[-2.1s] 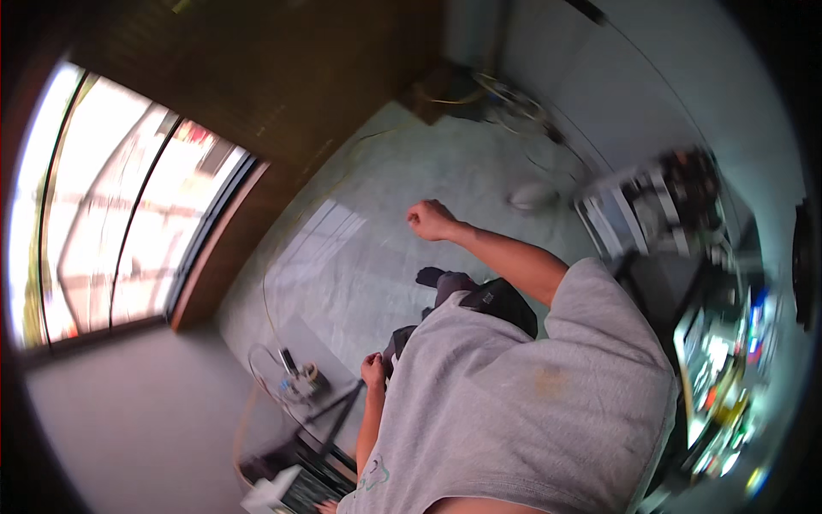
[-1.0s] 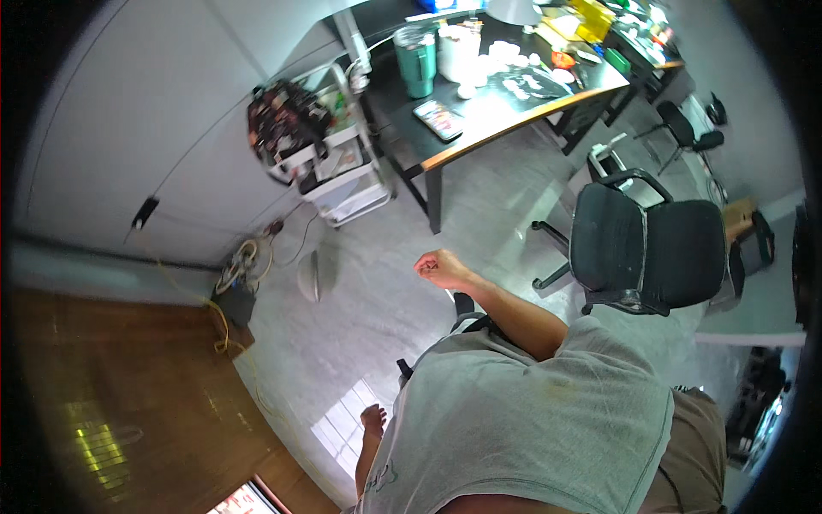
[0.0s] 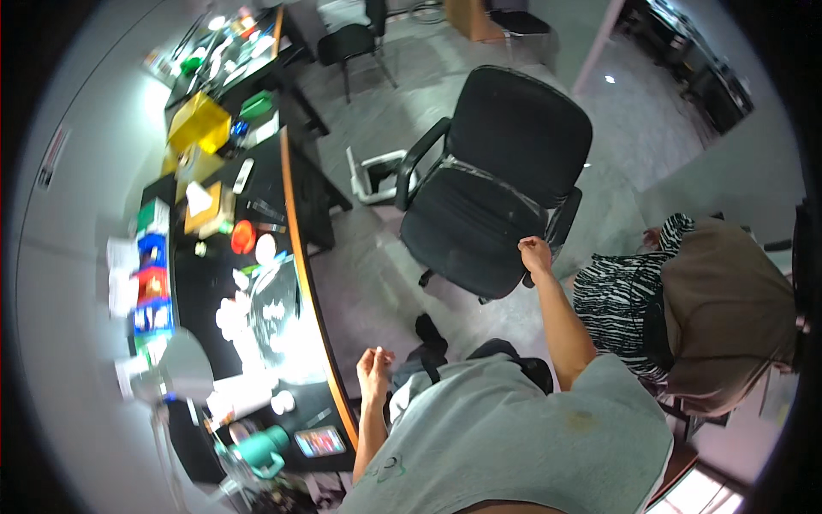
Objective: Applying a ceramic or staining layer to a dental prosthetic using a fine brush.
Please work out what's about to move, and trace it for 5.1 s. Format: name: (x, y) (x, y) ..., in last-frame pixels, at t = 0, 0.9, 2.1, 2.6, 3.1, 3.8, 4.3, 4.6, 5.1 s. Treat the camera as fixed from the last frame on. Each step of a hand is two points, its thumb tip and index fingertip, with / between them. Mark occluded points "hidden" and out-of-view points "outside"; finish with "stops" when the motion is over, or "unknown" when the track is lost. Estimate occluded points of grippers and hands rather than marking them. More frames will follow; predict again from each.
black office chair with armrests: (498, 186) (493, 182) (313, 81) stops
left hand: (377, 346)/(385, 355) (448, 322)/(451, 326) (456, 222)/(457, 229) (444, 147)/(441, 153) (447, 95)/(453, 101) (385, 81)/(385, 88) (360, 103)/(362, 112) (295, 93)/(298, 95) (318, 104)/(323, 110)
right hand: (517, 243)/(518, 241) (558, 126)/(565, 126) (540, 195)/(552, 194) (524, 80)/(514, 84) (484, 49)/(482, 51) (415, 7)/(414, 8) (355, 13)/(355, 15) (328, 20)/(330, 22) (285, 24)/(287, 26)

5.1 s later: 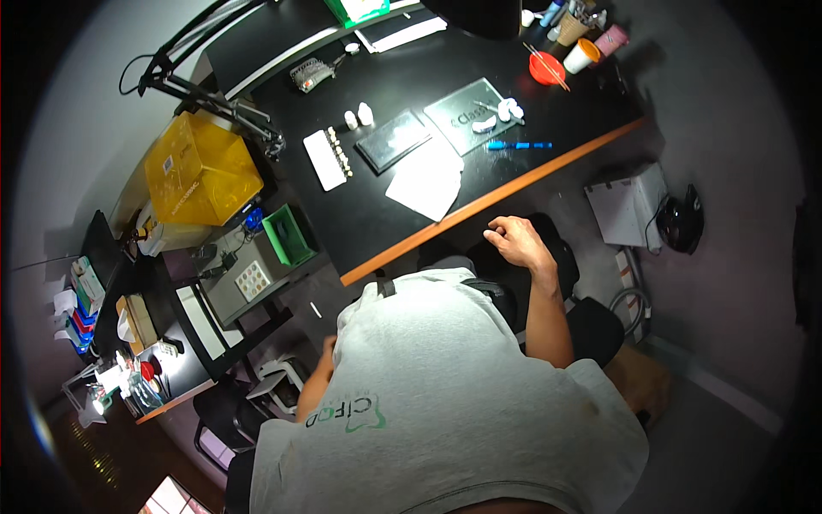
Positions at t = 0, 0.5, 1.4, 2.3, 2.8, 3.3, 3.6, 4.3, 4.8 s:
green plastic bin holding dental models: (289, 235) (289, 235) (289, 235) (284, 236) (273, 257) (273, 280) (293, 276) (348, 249) (348, 256)
blue-gray dental arch model: hidden hidden hidden hidden hidden (283, 272) (283, 272) (283, 272) (303, 266)
left hand: (333, 310)/(331, 314) (378, 252)/(376, 257) (380, 307)/(387, 307) (308, 244)/(277, 265) (303, 268)/(269, 287) (309, 290)/(267, 314) (332, 288)/(283, 309) (382, 288)/(323, 286) (371, 271)/(365, 266)
right hand: (485, 232)/(490, 226) (487, 175)/(492, 174) (494, 238)/(500, 233) (522, 226)/(523, 218) (502, 224)/(503, 216) (474, 241)/(474, 229) (422, 261)/(416, 249) (382, 260)/(374, 249) (391, 275)/(389, 255)

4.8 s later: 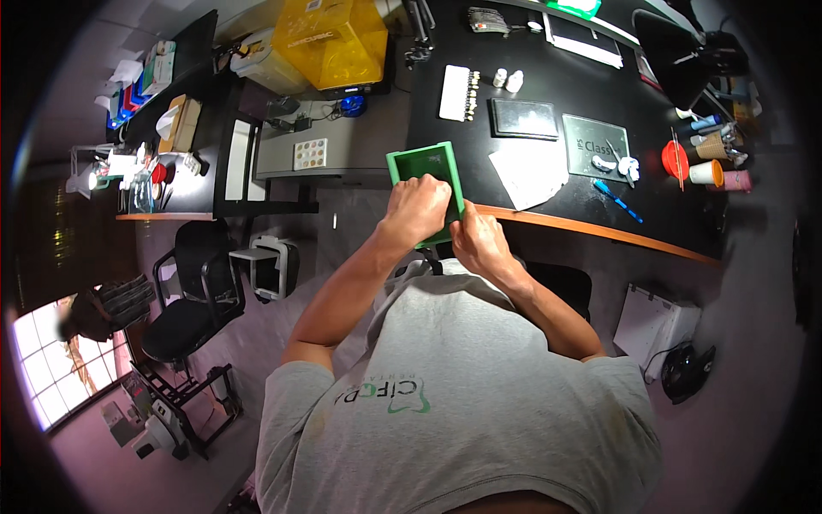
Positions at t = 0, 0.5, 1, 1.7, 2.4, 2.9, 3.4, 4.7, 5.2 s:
green plastic bin holding dental models: (428, 180) (423, 189) (438, 187) (432, 191) (430, 198) (431, 197) (433, 199) (450, 203) (449, 192)
blue-gray dental arch model: (377, 163) (398, 170) (419, 177) (407, 173) (419, 180) (418, 182) (418, 184) (455, 205) (455, 205)
left hand: (436, 208)/(433, 200) (435, 208)/(428, 198) (404, 184)/(415, 186) (390, 182)/(394, 171) (410, 194)/(406, 179) (419, 205)/(407, 183) (422, 210)/(408, 185) (418, 184)/(430, 175) (390, 213)/(390, 207)
right hand: (450, 224)/(459, 207) (452, 223)/(460, 218) (461, 213)/(467, 204) (460, 215)/(463, 200) (460, 221)/(462, 208) (462, 222)/(463, 207) (463, 226)/(465, 209) (473, 228)/(477, 215) (478, 214)/(481, 207)

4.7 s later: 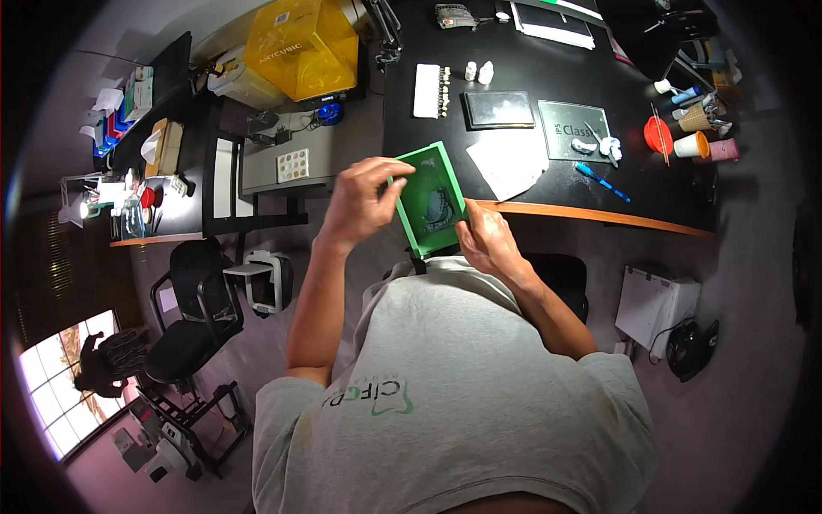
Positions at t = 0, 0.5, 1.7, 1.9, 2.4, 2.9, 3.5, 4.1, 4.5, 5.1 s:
green plastic bin holding dental models: (429, 199) (427, 188) outside outside outside stops
left hand: (396, 183)/(407, 173) (372, 215)/(372, 209) (367, 268)/(356, 254) (373, 275)/(361, 263) (385, 249)/(377, 234) (397, 222)/(391, 207) (400, 245)/(392, 230) (413, 243)/(407, 224) (432, 242)/(430, 195) (426, 238)/(426, 195)
right hand: (456, 223)/(460, 209) (460, 208)/(463, 201) outside outside (519, 73)/(518, 73) (514, 164)/(512, 160) (513, 161)/(512, 155) (485, 220)/(480, 212) (468, 231)/(464, 197) (455, 226)/(463, 206)

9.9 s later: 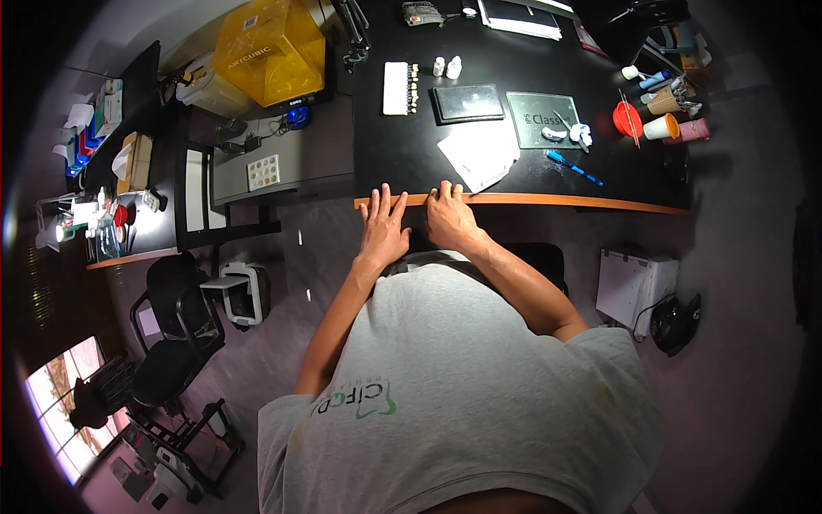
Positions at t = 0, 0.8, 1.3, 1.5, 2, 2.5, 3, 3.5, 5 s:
right hand: (430, 219)/(437, 196) (431, 225)/(437, 199) (432, 223)/(437, 199) (430, 223)/(436, 199) (430, 222)/(436, 199) (429, 223)/(436, 199) (438, 207)/(436, 189) (494, 183)/(493, 173) (622, 179)/(628, 178)

